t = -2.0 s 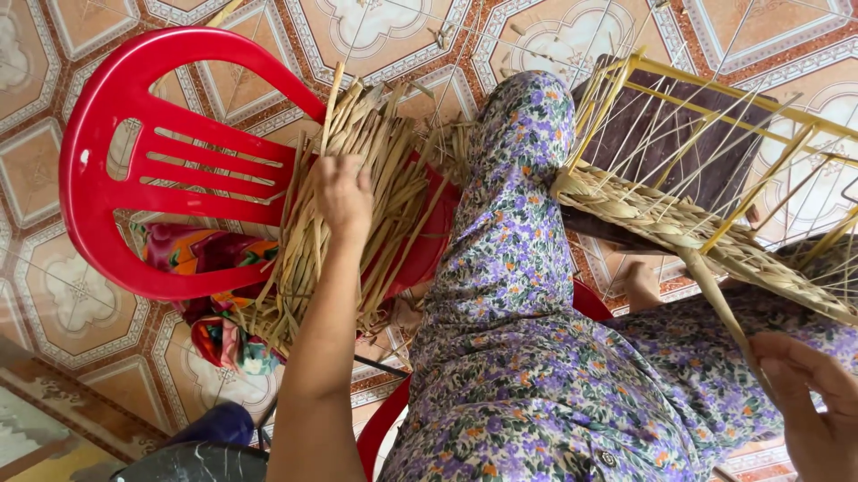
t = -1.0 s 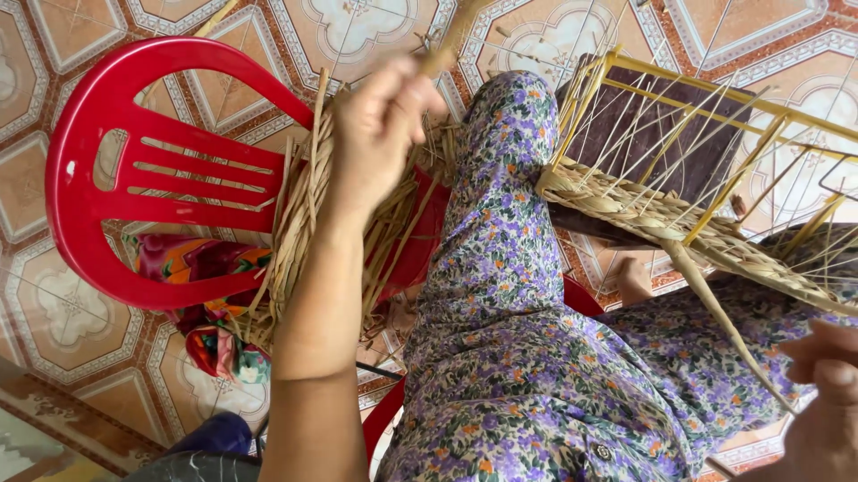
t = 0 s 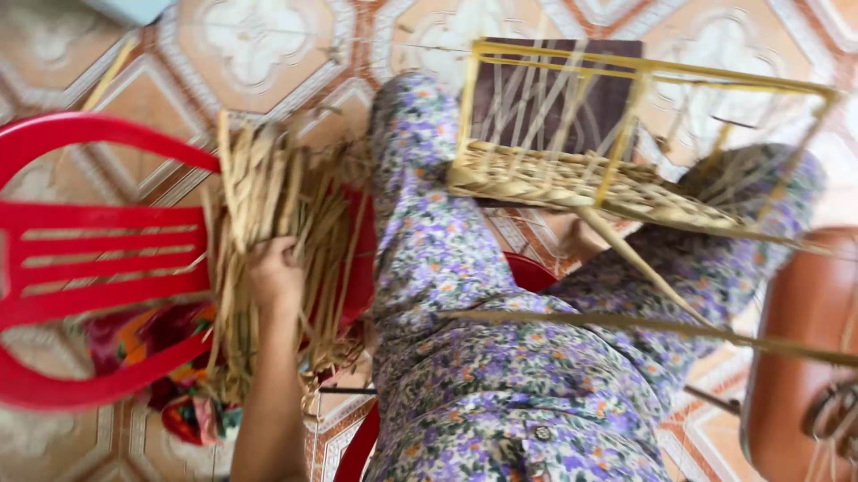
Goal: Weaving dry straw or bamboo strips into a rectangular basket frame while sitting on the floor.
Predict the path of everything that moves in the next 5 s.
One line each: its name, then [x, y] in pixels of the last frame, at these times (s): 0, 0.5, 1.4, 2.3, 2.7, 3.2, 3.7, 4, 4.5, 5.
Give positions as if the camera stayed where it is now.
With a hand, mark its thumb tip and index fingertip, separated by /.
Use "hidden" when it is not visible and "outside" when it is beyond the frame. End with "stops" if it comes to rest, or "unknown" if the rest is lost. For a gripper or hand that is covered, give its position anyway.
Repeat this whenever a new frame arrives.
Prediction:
yellow wire basket frame with woven straw base: [617, 147] [621, 152] [609, 151] [600, 151] [603, 150] [609, 152] [602, 149] [610, 150] [600, 152] [600, 153]
long dry straw strip: hidden hidden [770, 313] [780, 314] [786, 303] [804, 322] [780, 304] [823, 324] [681, 368] [649, 338]
left hand: [292, 246]/[294, 237] [587, 255]/[608, 235] [582, 187]/[584, 182] [577, 185]/[583, 166] [586, 181]/[583, 167] [583, 208]/[597, 195] [586, 221]/[609, 209] [605, 197]/[608, 200] [602, 212]/[609, 198] [614, 200]/[612, 193]

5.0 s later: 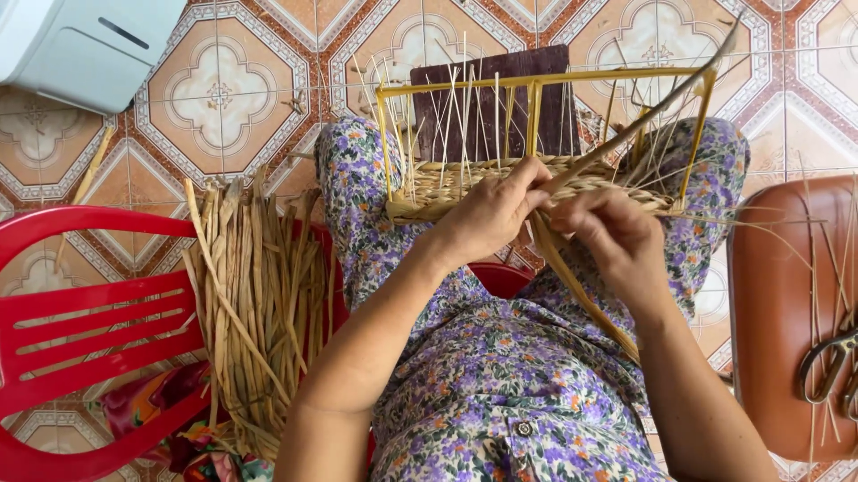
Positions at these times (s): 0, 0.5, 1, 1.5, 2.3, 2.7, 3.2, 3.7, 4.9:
long dry straw strip: [603, 321] [594, 288] [609, 308] [750, 273] [721, 287] [743, 250] [742, 239] [738, 274] [719, 341]
left hand: [548, 194]/[545, 187] [558, 197]/[565, 191] [556, 193]/[559, 187] [577, 206]/[567, 203] [569, 221]/[571, 206] [570, 183]/[575, 187] [574, 194]/[570, 194] [578, 205]/[578, 197] [593, 205]/[584, 203]
right hand: [580, 210]/[576, 205] [592, 201]/[602, 196] [592, 264]/[593, 245] [613, 230]/[617, 206] [610, 202]/[609, 203] [605, 229]/[591, 208] [626, 238]/[613, 223] [603, 208]/[620, 197] [645, 221]/[641, 195]

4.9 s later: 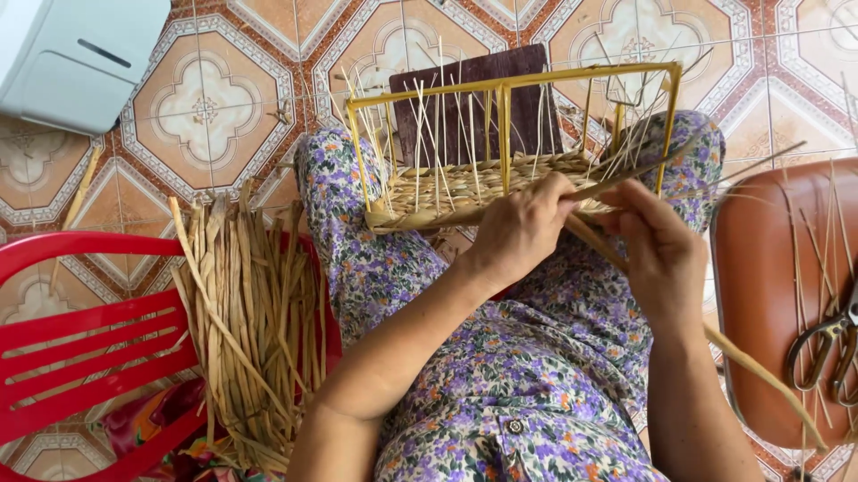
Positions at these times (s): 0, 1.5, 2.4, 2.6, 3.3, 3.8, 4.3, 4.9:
long dry straw strip: [704, 328] [607, 271] [727, 244] [724, 252] [766, 245] [759, 279] [742, 277] [764, 300]
left hand: [572, 199]/[563, 199] [581, 195]/[580, 183] [588, 195]/[581, 184] [583, 203]/[584, 195] [601, 191]/[604, 193] [607, 193]/[607, 183] [625, 225]/[621, 194] [616, 210]/[605, 208]
right hand: [623, 213]/[617, 187] [616, 230]/[615, 217] [679, 257]/[674, 243] [625, 229]/[620, 208] [654, 229]/[654, 210] [651, 220]/[668, 220] [594, 264]/[599, 243] [637, 224]/[633, 211]

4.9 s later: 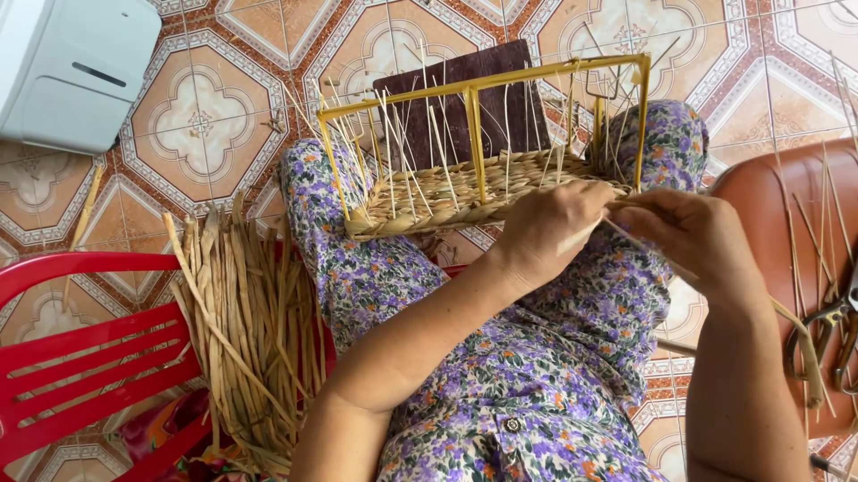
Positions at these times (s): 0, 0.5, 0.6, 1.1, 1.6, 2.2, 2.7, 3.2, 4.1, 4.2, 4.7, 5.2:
yellow wire basket frame with woven straw base: [483, 153] [479, 151] [480, 150] [477, 148] [475, 149] [492, 153] [465, 161] [464, 167] [436, 169] [436, 169] [436, 169] [468, 151]
long dry straw strip: [757, 292] [731, 290] [738, 310] [721, 314] [718, 323] [658, 270] [648, 268] [644, 264] [644, 268] [644, 268] [644, 268] [716, 313]
long dry straw strip: hidden hidden hidden [210, 332] [210, 332] [210, 332] [210, 332] [210, 332] [198, 315] [206, 299] [593, 305] [739, 412]
left hand: [606, 207]/[595, 205] [595, 185]/[593, 185] [598, 184]/[595, 183] [579, 199]/[567, 180] [624, 181]/[616, 182] [548, 237]/[542, 222] [435, 215]/[426, 214] [374, 210]/[368, 218] [202, 313]/[203, 313] [212, 301]/[220, 290] [491, 327]/[491, 309] [613, 210]/[617, 187]
right hand: [628, 220]/[623, 206] [623, 206]/[629, 199] [626, 200]/[637, 166] [628, 189]/[640, 185] [640, 199]/[649, 201] [649, 205]/[657, 205] stops

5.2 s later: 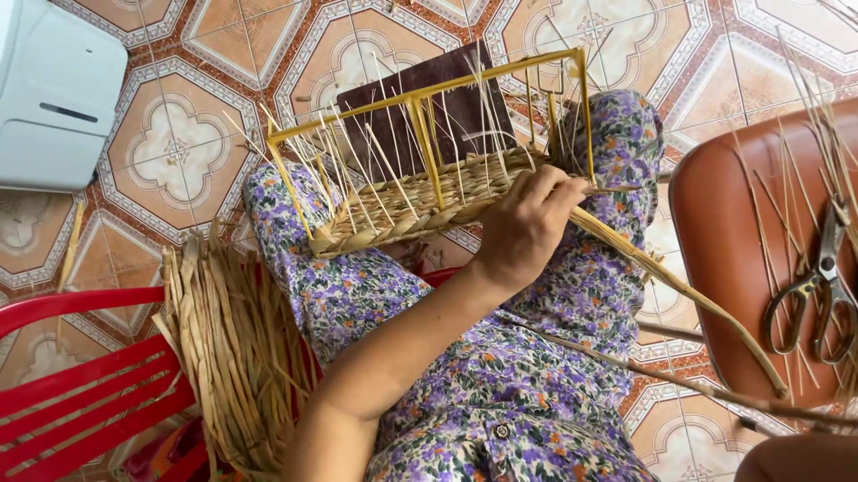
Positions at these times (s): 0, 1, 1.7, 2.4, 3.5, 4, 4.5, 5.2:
yellow wire basket frame with woven straw base: [432, 155] [423, 157] [426, 158] [429, 160] [422, 161] [427, 160] [426, 160] [420, 170]
long dry straw strip: [690, 292] [719, 316] [664, 297] [616, 279] [616, 239] [623, 250] [597, 220] hidden
long dry straw strip: [711, 391] [739, 191] [689, 172] [670, 134] [508, 70] [662, 209] [719, 175] [718, 150]
left hand: [581, 200]/[581, 177] [558, 188]/[558, 186] [592, 198]/[582, 187] [579, 202]/[573, 197] [566, 201]/[576, 180] [563, 183]/[575, 166] [567, 186]/[578, 160] [587, 177]/[574, 162]
right hand: [718, 234]/[715, 213] [587, 187]/[596, 179] [649, 192]/[657, 182] [618, 166]/[616, 151] [606, 156]/[591, 151] [703, 186]/[680, 185] [593, 230]/[618, 188] [594, 178]/[586, 166]

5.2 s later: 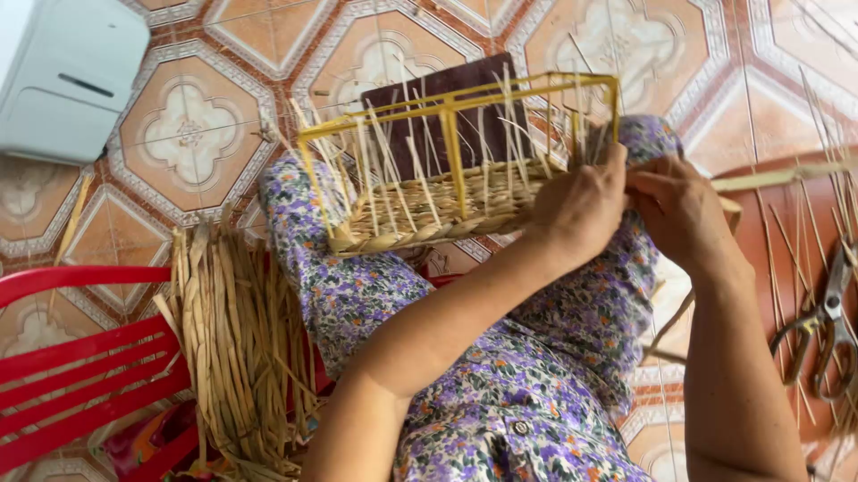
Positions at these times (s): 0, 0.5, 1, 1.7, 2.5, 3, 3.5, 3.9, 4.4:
yellow wire basket frame with woven straw base: [459, 167] [440, 106] [534, 122] [464, 201] [462, 214] [452, 216] [460, 204] stops
long dry straw strip: [764, 178] hidden hidden [582, 348] [491, 320] [501, 397] [479, 402] [465, 399] [559, 298]
left hand: [624, 192]/[613, 176] [619, 64]/[606, 41] [375, 205]/[357, 158] [375, 272]/[370, 262] [376, 280]/[367, 267] [397, 272]/[396, 266] [400, 315]/[403, 297] [385, 275]/[383, 267] [414, 283]/[407, 272]
right hand: [631, 194]/[625, 181] [624, 228]/[621, 204] [661, 198]/[637, 144] [645, 278]/[657, 266] [434, 244]/[432, 247] [438, 311]/[417, 280] [459, 289]/[451, 268] [481, 305]/[458, 290] [523, 287]/[501, 264]

